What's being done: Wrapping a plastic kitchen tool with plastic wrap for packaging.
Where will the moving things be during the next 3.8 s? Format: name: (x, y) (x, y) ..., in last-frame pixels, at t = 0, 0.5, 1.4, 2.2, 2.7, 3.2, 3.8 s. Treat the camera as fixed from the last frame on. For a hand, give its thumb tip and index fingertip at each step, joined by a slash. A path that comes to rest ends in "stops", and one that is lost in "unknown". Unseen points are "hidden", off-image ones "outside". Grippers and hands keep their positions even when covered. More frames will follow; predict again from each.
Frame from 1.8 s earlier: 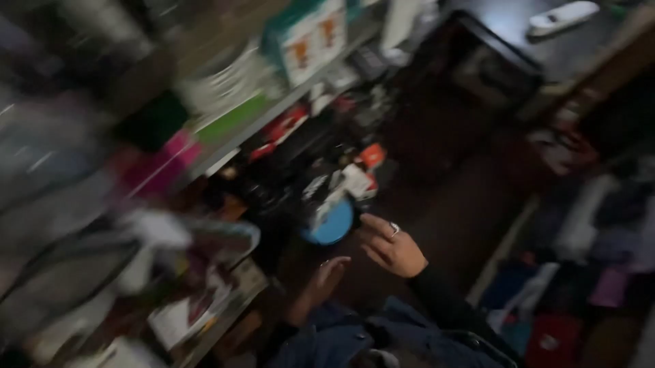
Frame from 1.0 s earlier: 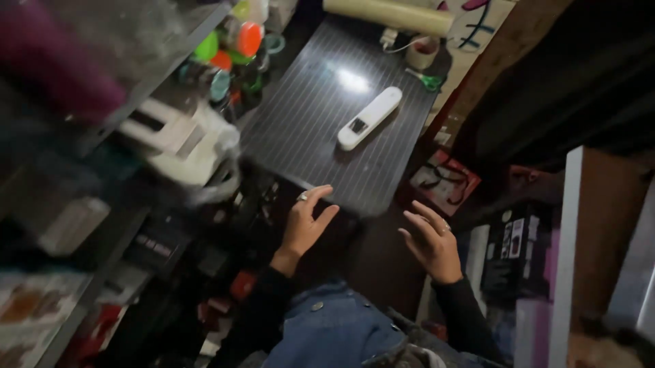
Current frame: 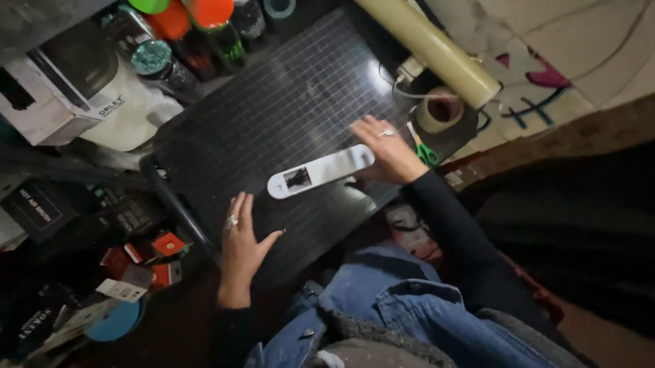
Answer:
white oblong plastic kitchen tool: (320, 171) (300, 171) (318, 179) (321, 161) stops
yellowish roll of plastic wrap: (426, 43) (393, 15) (314, 6) (290, 121) stops
left hand: (280, 233)/(251, 196) (300, 194)/(291, 156) (317, 202)/(288, 170) (244, 186)/(211, 181) (251, 160)/(239, 155) (250, 164)/(240, 165) (249, 166)/(240, 163)
right hand: (360, 178)/(352, 127) (395, 63)/(415, 15) (337, 49)/outside (313, 127)/(284, 109) (316, 125)/(294, 107) stops

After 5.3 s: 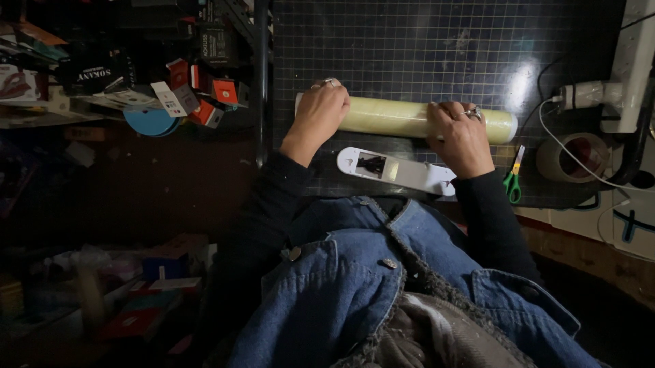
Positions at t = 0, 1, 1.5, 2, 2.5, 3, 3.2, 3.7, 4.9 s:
left hand: (347, 105)/(342, 106) (345, 116)/(353, 91) (349, 100)/(354, 92) (354, 106)/(352, 103) (354, 107)/(350, 106) (358, 118)/(354, 106) (351, 111)/(350, 108) (358, 114)/(350, 112) (332, 120)/(326, 117)
right hand: (429, 139)/(430, 107) (426, 139)/(429, 104) (427, 138)/(430, 104) (427, 138)/(429, 105) (381, 127)/(381, 108) (364, 111)/(367, 106) (365, 113)/(371, 111) (393, 119)/(398, 114) (469, 124)/(474, 130)

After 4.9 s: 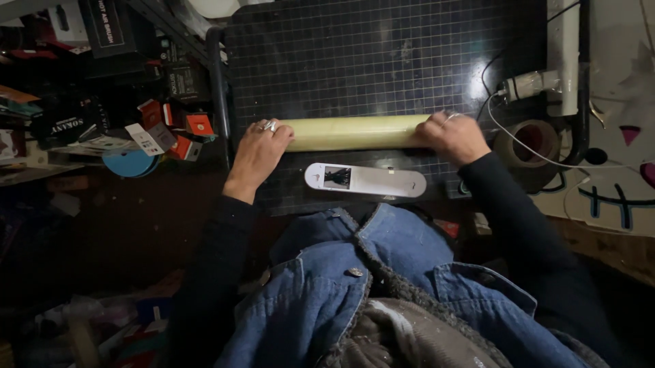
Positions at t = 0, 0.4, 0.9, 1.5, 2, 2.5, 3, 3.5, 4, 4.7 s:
left hand: (294, 139)/(288, 136) (296, 134)/(287, 133) (297, 132)/(286, 131) (295, 134)/(288, 132) (295, 132)/(286, 129) (309, 137)/(306, 133) (314, 135)/(313, 130) (340, 131)/(338, 132) (348, 129)/(344, 128) (350, 126)/(343, 127)
right hand: (424, 125)/(430, 130) (453, 131)/(456, 114) (438, 130)/(437, 121) (424, 130)/(422, 115) (414, 127)/(418, 121) (392, 138)/(392, 120) (357, 131)/(358, 127) (376, 130)/(373, 126) (382, 126)/(385, 124) (407, 123)/(410, 121)

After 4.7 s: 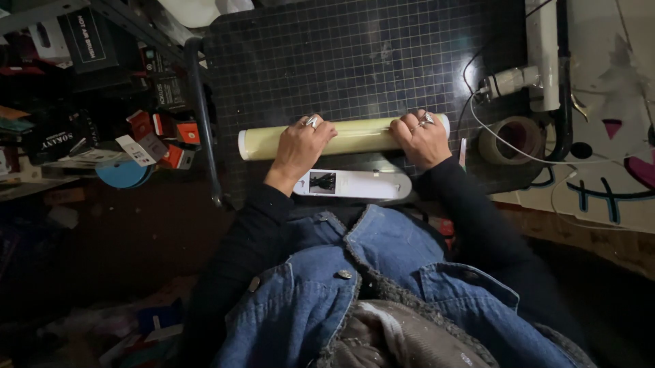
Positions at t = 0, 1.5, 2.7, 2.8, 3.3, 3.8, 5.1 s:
yellowish roll of plastic wrap: (345, 137) (348, 138) (342, 145) (343, 143) (349, 127) (345, 125) (336, 122)
left hand: (335, 130)/(328, 131) (278, 149)/(267, 153) (263, 97)/(253, 94) (265, 85)/(254, 82) (271, 60)/(264, 59) (265, 56)/(258, 49) (333, 116)/(333, 95)
right hand: (391, 124)/(394, 123) (413, 117)/(419, 116) (446, 61)/(450, 63) (439, 46)/(444, 50) (408, 32)/(419, 35) (417, 18)/(424, 16) (327, 104)/(304, 86)

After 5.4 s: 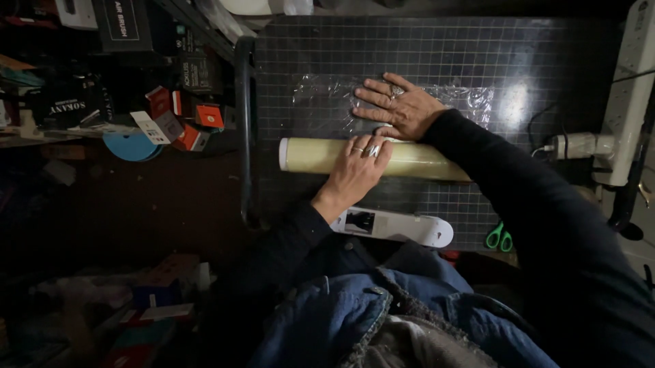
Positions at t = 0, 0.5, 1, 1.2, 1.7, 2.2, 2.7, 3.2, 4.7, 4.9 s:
white oblong plastic kitchen tool: (391, 226) (391, 226) (391, 226) (391, 226) (391, 226) (391, 226) (391, 226) (391, 226) (401, 137) (396, 141)
yellowish roll of plastic wrap: (384, 160) (385, 162) (385, 175) (385, 181) (389, 197) (393, 193) stops
left hand: (386, 152)/(389, 140) (379, 176)/(386, 142) (386, 171)/(396, 154) (402, 200)/(397, 169) (406, 198)/(400, 179) (367, 134)/(330, 97) (363, 129)/(328, 89) (359, 124)/(324, 87) (334, 102)/(322, 86) (335, 100)/(321, 85)
right hand: (378, 138)/(356, 113) (378, 134)/(357, 110) (377, 132)/(357, 109) (378, 130)/(357, 109) (376, 134)/(355, 110) (378, 130)/(366, 89) (432, 132)/(458, 91) (451, 119)/(496, 74) (418, 159)/(422, 123) (408, 161)/(412, 125)

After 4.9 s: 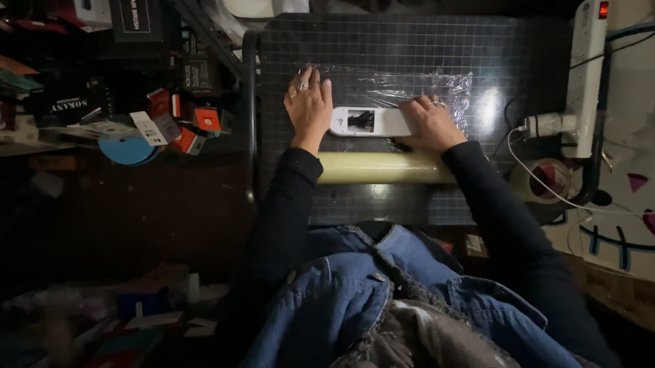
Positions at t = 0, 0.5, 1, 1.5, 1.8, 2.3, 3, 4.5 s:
left hand: (330, 83)/(317, 71) (327, 91)/(317, 71) (334, 70)/(338, 56) (346, 72)/(345, 69) (355, 112)/(348, 112) (352, 127)/(347, 127) (332, 142)/(325, 143) (363, 137)/(357, 96)
right hand: (397, 141)/(400, 107) (378, 159)/(381, 117) (372, 163)/(374, 126) (370, 163)/(373, 125) (371, 162)/(373, 125) (371, 161)/(375, 123) (370, 161)/(375, 124) (417, 98)/(411, 94)

